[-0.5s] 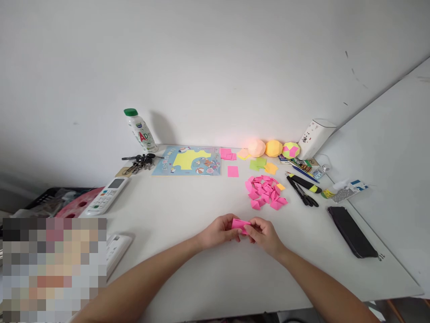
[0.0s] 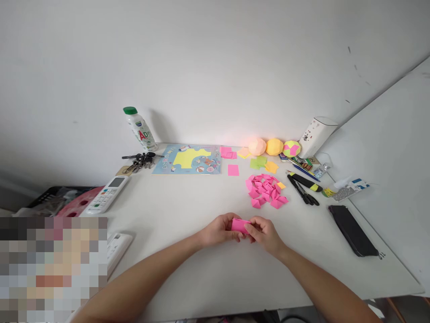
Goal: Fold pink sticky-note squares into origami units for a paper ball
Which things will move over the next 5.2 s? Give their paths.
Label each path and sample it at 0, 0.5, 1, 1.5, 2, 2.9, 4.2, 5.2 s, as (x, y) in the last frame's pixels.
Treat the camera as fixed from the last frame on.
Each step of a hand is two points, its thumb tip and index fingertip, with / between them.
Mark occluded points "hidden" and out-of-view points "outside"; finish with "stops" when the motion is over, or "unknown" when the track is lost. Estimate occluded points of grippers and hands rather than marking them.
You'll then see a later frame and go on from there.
left hand: (243, 235)/(243, 227) (243, 230)/(243, 230) (242, 230)/(244, 232) (242, 229)/(244, 233) (243, 228)/(245, 233) (241, 225)/(238, 232) (242, 228)/(238, 236) (244, 227)/(236, 236)
right hand: (247, 225)/(249, 232) (247, 225)/(246, 236) (247, 225)/(247, 238) (247, 225)/(247, 238) (247, 225)/(247, 239) (247, 226)/(248, 240) (248, 226)/(250, 242) (245, 235)/(246, 235)

